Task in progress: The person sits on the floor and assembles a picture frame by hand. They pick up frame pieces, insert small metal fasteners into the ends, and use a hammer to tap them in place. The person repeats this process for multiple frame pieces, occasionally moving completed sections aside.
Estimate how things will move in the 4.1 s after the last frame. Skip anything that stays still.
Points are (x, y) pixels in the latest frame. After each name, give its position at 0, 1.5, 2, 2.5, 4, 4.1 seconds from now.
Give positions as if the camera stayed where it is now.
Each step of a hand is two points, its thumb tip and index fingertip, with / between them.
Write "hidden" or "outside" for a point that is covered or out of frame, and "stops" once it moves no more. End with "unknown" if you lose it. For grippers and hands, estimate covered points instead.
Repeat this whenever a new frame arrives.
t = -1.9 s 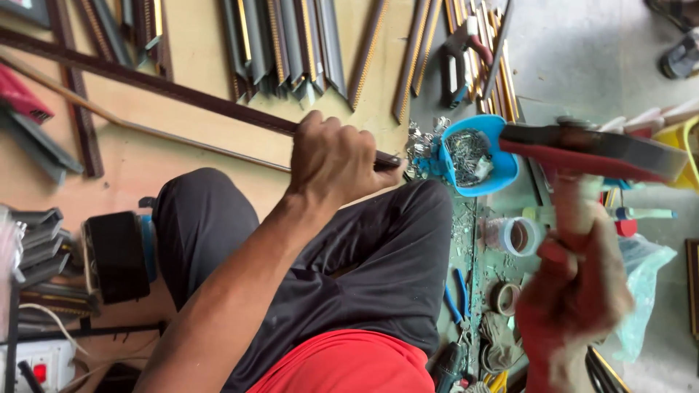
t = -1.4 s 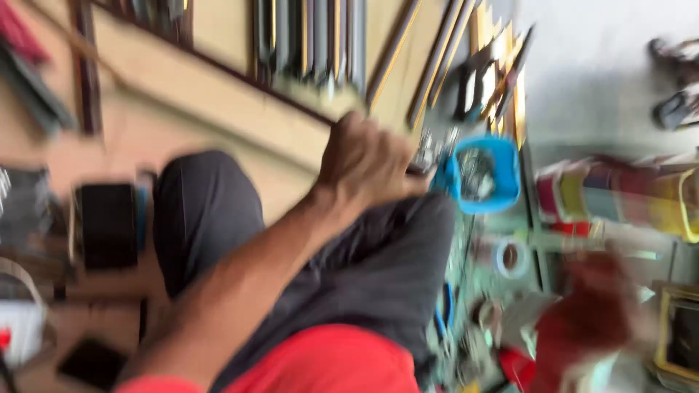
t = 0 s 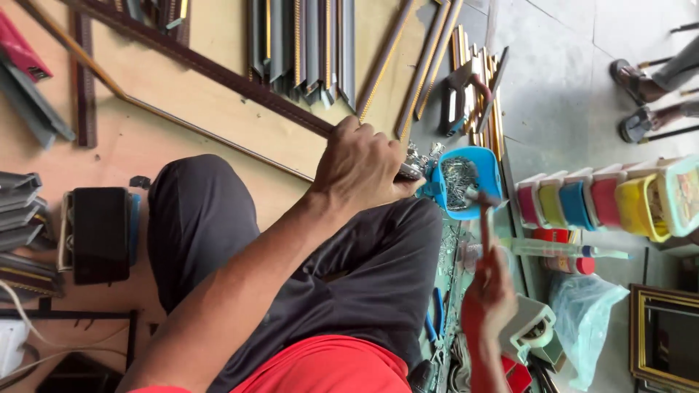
assembled brown and gold picture frame: (213, 104) outside outside hidden hidden hidden
L-shaped brown and gold frame half: (422, 68) (422, 68) (422, 68) (422, 68) (461, 28) (509, 17)
L-shaped brown and gold frame half: (438, 58) (438, 58) (438, 58) (438, 58) (464, 14) outside
left hand: (420, 190)/(370, 171) (375, 179)/(389, 172) (299, 150)/(305, 146) (307, 147)/(302, 149) (317, 144)/(315, 151) (323, 150)/(319, 156)
right hand: (483, 264)/(494, 243) outside outside (567, 385)/(559, 366) (455, 94)/(457, 98) (474, 94)/(488, 94)

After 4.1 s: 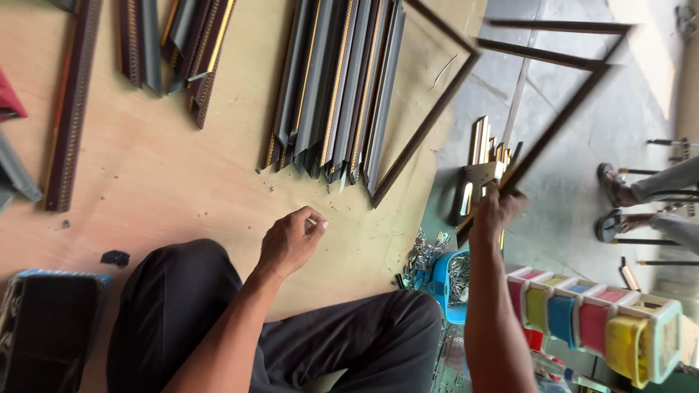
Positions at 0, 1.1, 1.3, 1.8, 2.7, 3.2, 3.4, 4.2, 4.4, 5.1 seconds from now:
L-shaped brown and gold frame half: (546, 136) (510, 288) (484, 286) (549, 376) (245, 355) (346, 310) (392, 320) (257, 320) (245, 329) (238, 300)
L-shaped brown and gold frame half: (568, 109) (561, 343) (579, 377) (576, 346) outside (329, 348) (306, 343) (299, 391) outside outside
left hand: (326, 223)/(319, 225) (426, 327)/(437, 313) (430, 336)/(436, 316) (426, 357)/(422, 337) (259, 298)/(287, 262) (353, 282)/(335, 255) (376, 256)/(432, 250) (371, 275)/(391, 270) (363, 281)/(382, 275) (347, 267)/(369, 264)
right hand: (486, 186)/(500, 189) (457, 314)/(457, 297) (461, 319)/(465, 299) outside (444, 385)/(450, 370) (369, 315)/(370, 305) (379, 303)/(381, 292) (420, 311)/(424, 289) (434, 317)/(435, 303) (432, 321)/(434, 299)

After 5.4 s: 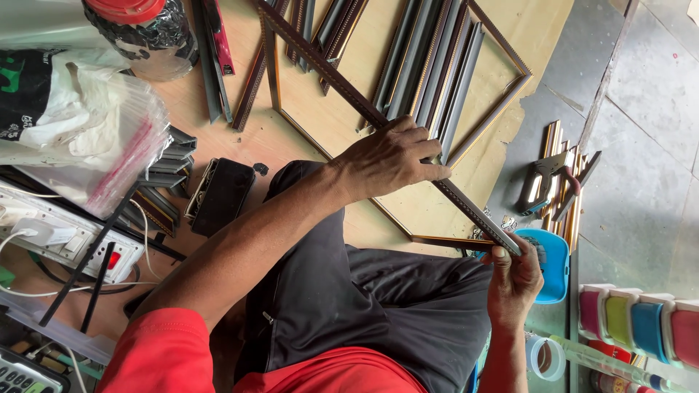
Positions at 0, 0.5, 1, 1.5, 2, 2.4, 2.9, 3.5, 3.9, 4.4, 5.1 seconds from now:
L-shaped brown and gold frame half: (371, 114) (381, 109) (383, 109) (383, 108) (390, 112) (389, 94) (389, 89) (382, 93) (391, 86) (382, 87) (374, 97)
L-shaped brown and gold frame half: (388, 214) (390, 216) (388, 217) (388, 217) (352, 153) (365, 157) (369, 157) (367, 158) (376, 154) (365, 156) (356, 162)
left hand: (429, 168)/(447, 171) (440, 169)/(457, 171) (439, 167)/(455, 171) (439, 168)/(456, 171) (483, 212)/(501, 211) (501, 237)/(509, 225) (503, 245)/(514, 231) (491, 232)/(489, 214) (510, 230)/(525, 227) (511, 234)/(521, 232) (502, 235)/(511, 223)
right hand: (498, 245)/(503, 231) (504, 250)/(504, 242) (499, 249)/(502, 242) (500, 251)/(501, 243) (503, 248)/(508, 237) (529, 250)/(489, 229) (527, 246)/(493, 233) (538, 242)/(511, 229) (532, 244)/(499, 236) (528, 242)/(495, 226) (526, 240)/(495, 225)

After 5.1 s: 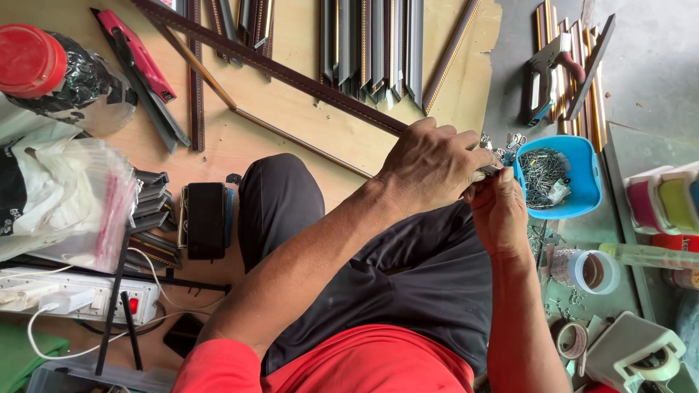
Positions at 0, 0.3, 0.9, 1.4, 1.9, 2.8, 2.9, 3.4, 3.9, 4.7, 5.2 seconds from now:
L-shaped brown and gold frame half: (300, 82) (303, 76) (302, 78) (308, 79) (320, 80) (294, 79) (301, 79) (327, 79) (319, 81) (361, 87) (342, 82)
L-shaped brown and gold frame half: (317, 151) (326, 148) (307, 152) (312, 155) (314, 151) (319, 156) (318, 152) (319, 149) (321, 145) (358, 94) (347, 106)
left hand: (480, 173)/(485, 158) (485, 173)/(491, 162) (478, 162)/(476, 159) (476, 171)/(479, 157) (462, 171)/(463, 154) (499, 188)/(447, 166) (501, 191)/(448, 168) (496, 163)/(451, 163) (498, 187)/(452, 164) (495, 170)/(450, 161) (493, 169)/(442, 156)
right hand: (511, 167)/(476, 162) (521, 171)/(483, 166) (493, 175)/(502, 164) (491, 174)/(500, 165) (499, 175)/(503, 166) (500, 171)/(468, 166) (500, 173)/(470, 169) (484, 178)/(493, 162) (485, 180)/(498, 167) (536, 181)/(545, 176) (571, 178)/(569, 176)

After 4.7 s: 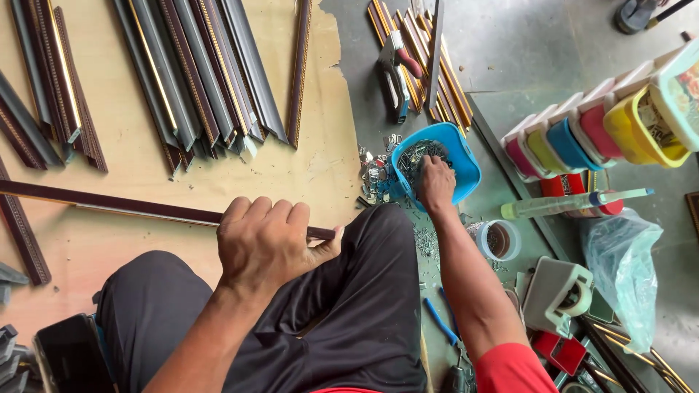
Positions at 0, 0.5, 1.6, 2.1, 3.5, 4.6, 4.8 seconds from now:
hammer: hidden hidden hidden hidden (449, 243) (426, 223) (421, 224)
L-shaped brown and gold frame half: (142, 207) (119, 207) (162, 197) (172, 195) (135, 205) (100, 208) (125, 197)
L-shaped brown and gold frame half: (142, 216) (141, 229) (145, 253) (141, 250) (142, 251) (145, 258) (136, 249)
small metal nail: hidden (437, 171) (329, 221) (319, 219) hidden hidden hidden
right hand: (418, 171)/(423, 165) (441, 164)/(440, 161) (334, 212)/(337, 212) (324, 212)/(327, 212) (428, 265)/(443, 242) (473, 293)/(466, 268) (457, 296)/(444, 260)

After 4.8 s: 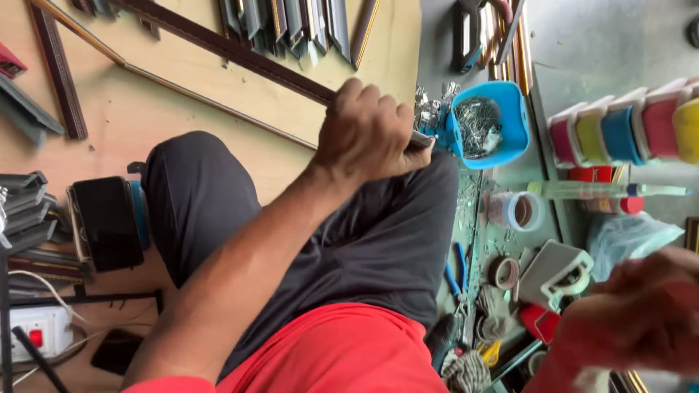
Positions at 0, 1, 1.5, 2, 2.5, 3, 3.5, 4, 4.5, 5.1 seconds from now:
hammer: (499, 170) (476, 167) (545, 176) (474, 231) hidden hidden hidden hidden hidden hidden
L-shaped brown and gold frame half: (240, 55) (227, 66) (224, 68) (225, 59) (235, 64) (189, 61) (199, 71) (185, 63) (190, 68) (213, 78)
L-shaped brown and gold frame half: (235, 112) (227, 124) (226, 125) (242, 106) (259, 89) (243, 99) (240, 123) (237, 120) stops
small metal nail: hidden hidden hidden hidden hidden hidden (483, 150) (472, 165) (442, 159) (408, 151)
left hand: (429, 146)/(382, 143) (430, 155)/(380, 150) (426, 155)/(378, 145) (398, 136)/(408, 137) (399, 144)/(398, 139) (392, 154)/(391, 151) (393, 161)/(385, 154) (392, 162)/(391, 151) (391, 159)/(387, 147) (384, 149)/(385, 141)
right hand: (529, 237)/(527, 201) (515, 230)/(514, 198) (522, 224)/(529, 214) (447, 278)/(455, 268) (478, 144)/(476, 142) (476, 136)/(475, 134) (491, 146)/(492, 142) (476, 173)/(482, 157) (450, 162)/(453, 151) (421, 150)/(418, 148)

